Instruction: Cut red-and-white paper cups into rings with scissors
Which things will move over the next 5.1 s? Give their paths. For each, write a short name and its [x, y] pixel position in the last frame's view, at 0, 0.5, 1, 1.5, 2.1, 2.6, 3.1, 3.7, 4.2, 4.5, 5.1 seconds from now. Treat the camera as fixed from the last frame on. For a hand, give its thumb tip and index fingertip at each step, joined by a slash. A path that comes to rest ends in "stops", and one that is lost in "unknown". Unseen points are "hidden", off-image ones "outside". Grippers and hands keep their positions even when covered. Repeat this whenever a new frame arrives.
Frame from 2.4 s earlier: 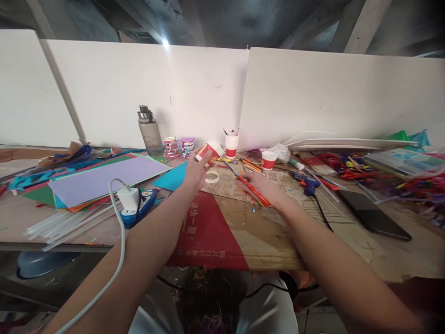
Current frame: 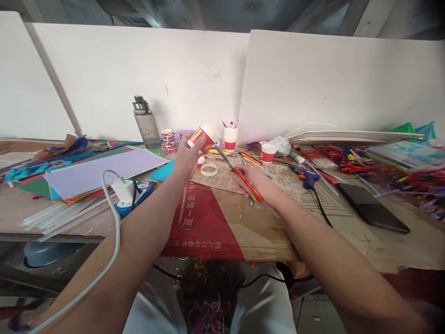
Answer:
red-and-white paper cup: [202, 138] [202, 137] [202, 137] [202, 136] [203, 137] [203, 144] [205, 144] [207, 145] stops

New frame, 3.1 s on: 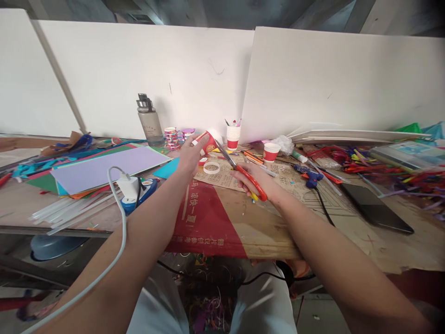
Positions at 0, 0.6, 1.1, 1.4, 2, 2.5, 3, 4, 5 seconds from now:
red-and-white paper cup: [208, 142] [210, 143] [211, 146] [209, 144] [211, 146] [211, 147] [213, 148] [214, 147] [217, 149]

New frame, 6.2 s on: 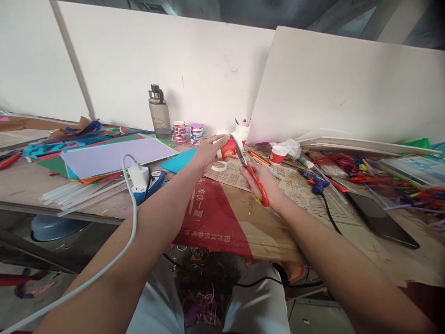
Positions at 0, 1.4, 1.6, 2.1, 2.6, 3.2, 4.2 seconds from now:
left hand: [234, 135]/[232, 139] [230, 133]/[230, 139] [231, 132]/[230, 139] [231, 132]/[231, 137] [225, 127]/[230, 139] [230, 130]/[231, 139] [231, 131]/[230, 137]

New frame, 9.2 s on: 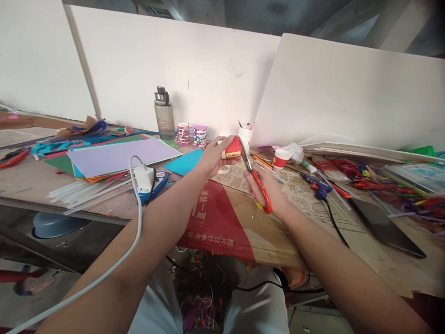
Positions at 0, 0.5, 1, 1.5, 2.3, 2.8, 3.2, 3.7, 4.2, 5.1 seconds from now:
left hand: [238, 135]/[234, 140] [229, 128]/[235, 142] [237, 134]/[235, 140] [235, 131]/[235, 142] [239, 134]/[235, 144] [231, 129]/[235, 143] [233, 133]/[234, 145] [231, 132]/[233, 145] [233, 133]/[235, 145] [237, 134]/[236, 143]

